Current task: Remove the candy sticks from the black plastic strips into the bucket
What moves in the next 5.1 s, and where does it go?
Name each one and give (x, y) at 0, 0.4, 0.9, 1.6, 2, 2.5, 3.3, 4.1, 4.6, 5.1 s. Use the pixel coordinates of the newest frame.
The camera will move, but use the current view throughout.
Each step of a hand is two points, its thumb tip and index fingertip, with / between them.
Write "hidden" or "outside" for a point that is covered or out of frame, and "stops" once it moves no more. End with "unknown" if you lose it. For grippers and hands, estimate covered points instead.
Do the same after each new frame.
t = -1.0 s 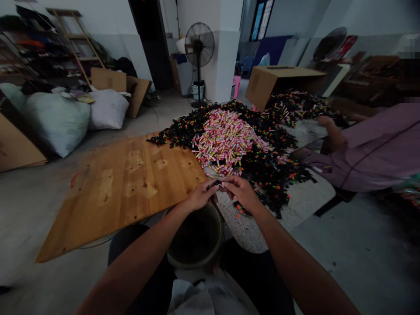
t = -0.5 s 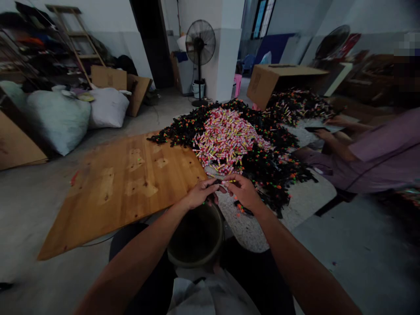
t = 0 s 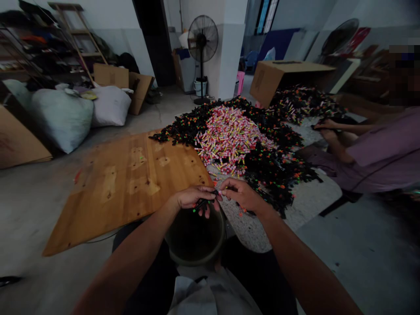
pink and yellow candy stick: (221, 192) (212, 212) hidden hidden hidden hidden hidden hidden hidden hidden
bunch of black plastic strips: hidden hidden (237, 183) (203, 189) (204, 188) (197, 194) (193, 192) (209, 195) stops
pink and yellow candy stick: hidden hidden hidden (216, 173) (205, 215) hidden hidden hidden hidden hidden
pink and yellow candy stick: hidden hidden hidden hidden hidden hidden (229, 177) (219, 192) (219, 194) (218, 196)
left hand: (215, 197)/(219, 201) (210, 213)/(209, 212) (230, 191)/(230, 191) (213, 188)/(209, 189) (212, 190)/(209, 192) (206, 194)/(204, 196) (200, 193)/(197, 196) (215, 200)/(217, 194) (219, 204)/(221, 194) (217, 205)/(220, 196)
right hand: (221, 192)/(220, 194) (240, 186)/(240, 186) (238, 189)/(240, 181) (220, 180)/(219, 178) (225, 185)/(222, 181) (220, 187)/(219, 188) (231, 180)/(232, 178) (221, 188)/(222, 189) (221, 194)/(219, 190) (219, 196)/(218, 193)

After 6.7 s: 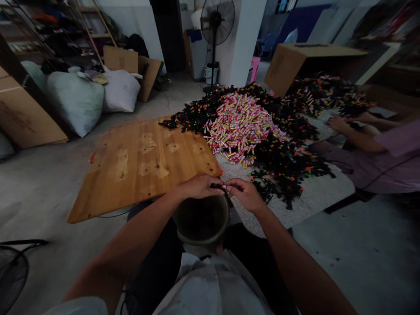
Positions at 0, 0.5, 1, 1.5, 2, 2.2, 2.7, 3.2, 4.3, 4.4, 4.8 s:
bunch of black plastic strips: (217, 186) (208, 199) hidden hidden hidden hidden hidden hidden hidden hidden hidden
pink and yellow candy stick: (225, 186) (215, 201) hidden hidden hidden hidden hidden hidden hidden hidden hidden
bunch of black plastic strips: hidden hidden (247, 173) (229, 166) (233, 174) (234, 175) (230, 178) (231, 180) (230, 182) (230, 183) (229, 185)
pink and yellow candy stick: hidden hidden hidden hidden (248, 165) (246, 169) (240, 174) (237, 177) (236, 179) (236, 180) (236, 185)
left hand: (224, 195)/(224, 193) (211, 207)/(210, 203) (229, 182)/(231, 181) (233, 172)/(231, 169) (231, 179)/(232, 174) (234, 179)/(233, 176) (238, 185)/(234, 185) (236, 186)/(234, 188) (235, 191)/(232, 190) (235, 191)/(232, 190) (237, 198)/(228, 195)
right hand: (226, 188)/(224, 187) (259, 178)/(256, 175) (247, 177)/(246, 170) (231, 164)/(229, 165) (246, 169)/(246, 169) (246, 173)/(245, 172) (242, 174)/(240, 173) (238, 177)/(238, 177) (238, 177)/(238, 178) (237, 178)/(238, 179) (240, 184)/(239, 185)

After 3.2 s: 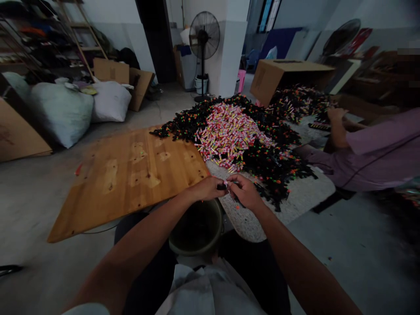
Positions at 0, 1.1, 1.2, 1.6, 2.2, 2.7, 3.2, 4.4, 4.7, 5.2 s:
bunch of black plastic strips: (221, 186) (220, 188) (220, 189) (220, 191) (217, 194) (202, 207) hidden hidden hidden hidden
pink and yellow candy stick: (227, 183) (226, 185) (225, 186) (226, 191) (225, 194) (209, 207) hidden hidden hidden hidden
bunch of black plastic strips: hidden hidden hidden hidden hidden (239, 195) (236, 191) (228, 191) (226, 192) (225, 191)
left hand: (226, 192)/(225, 194) (226, 196)/(223, 196) (226, 197)/(223, 196) (228, 203)/(219, 201) (226, 204)/(218, 204) (208, 213)/(206, 211) (238, 201)/(243, 192) (234, 196)/(235, 193) (237, 199)/(236, 195) (232, 196)/(235, 193)
right hand: (227, 183)/(227, 183) (227, 183)/(228, 184) (227, 184)/(228, 185) (230, 189)/(229, 190) (227, 194)/(227, 195) (234, 179)/(232, 182) (233, 171)/(232, 171) (244, 190)/(241, 189) (242, 191)/(238, 191) (240, 192)/(237, 188)

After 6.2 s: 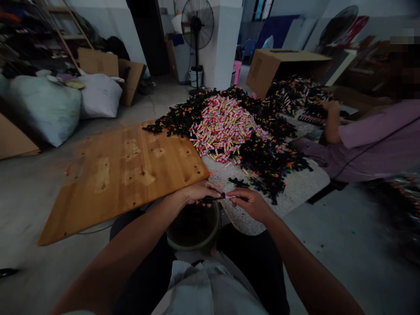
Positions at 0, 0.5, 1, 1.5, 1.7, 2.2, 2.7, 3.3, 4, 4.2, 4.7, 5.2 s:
bunch of black plastic strips: (209, 199) (203, 200) (208, 195) (207, 208) (201, 212) hidden hidden hidden hidden hidden hidden hidden
pink and yellow candy stick: (230, 196) (225, 189) (224, 190) (222, 205) (209, 215) hidden hidden hidden hidden hidden hidden hidden
bunch of black plastic strips: (237, 183) (237, 183) (237, 183) (237, 183) (238, 183) (230, 183) (218, 173) (198, 163) (200, 164) (201, 164) stops
left hand: (223, 198)/(225, 197) (220, 196)/(222, 192) (222, 197)/(222, 196) (218, 206)/(217, 208) (205, 214)/(206, 212) (224, 188)/(224, 183) (222, 181)/(220, 180) (207, 166)/(204, 165) (208, 163)/(207, 162) (208, 163)/(206, 162) (211, 163)/(209, 163) (212, 165)/(211, 164)
right hand: (232, 200)/(225, 197) (228, 190)/(224, 187) (228, 194)/(222, 190) (225, 208)/(219, 205) (241, 188)/(239, 185) (236, 186)/(232, 183) (224, 164)/(227, 161) unknown

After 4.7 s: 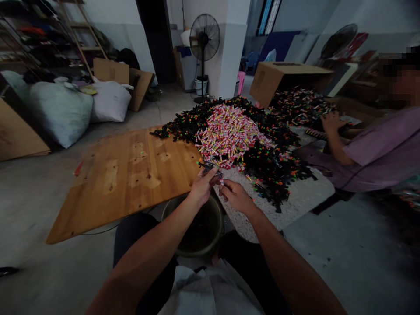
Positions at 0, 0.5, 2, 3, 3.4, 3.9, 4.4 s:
bunch of black plastic strips: hidden hidden (229, 184) (205, 181) (205, 184) (207, 189) (202, 198)
pink and yellow candy stick: hidden hidden hidden (216, 176) (217, 179) (219, 185) (211, 195)
left hand: (217, 169)/(214, 168) (217, 170)/(216, 170) (231, 185)/(231, 186) (211, 180)/(214, 180) (214, 181)/(217, 184) (217, 191)/(216, 196) (211, 204)/(211, 204)
right hand: (220, 186)/(219, 191) (222, 185)/(219, 190) (229, 189)/(231, 189) (218, 173)/(217, 174) (219, 179)/(219, 178) (219, 187)/(220, 185) (231, 186)/(229, 186)

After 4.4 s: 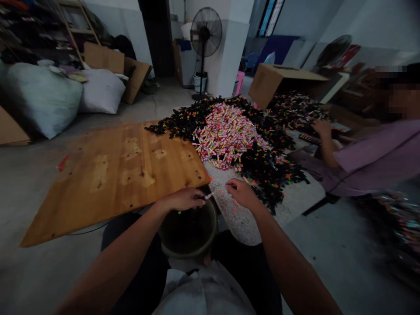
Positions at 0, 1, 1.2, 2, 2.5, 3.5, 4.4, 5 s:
bunch of black plastic strips: hidden (235, 182) (226, 189) (218, 180) (212, 177) (211, 178) (205, 186) hidden
pink and yellow candy stick: hidden hidden hidden (231, 188) (226, 188) (223, 187) (205, 208) hidden
left hand: (208, 206)/(207, 206) (217, 200)/(219, 197) (216, 193)/(219, 191) (223, 183)/(221, 183) (221, 181)/(219, 180) (221, 181)/(218, 182) (209, 194)/(209, 192) (225, 190)/(224, 186)
right hand: (228, 187)/(226, 187) (233, 184)/(235, 179) (228, 193)/(225, 187) (231, 192)/(228, 188) (227, 190)/(225, 190) (227, 192)/(224, 189) (233, 193)/(230, 189) (229, 183)/(225, 182)

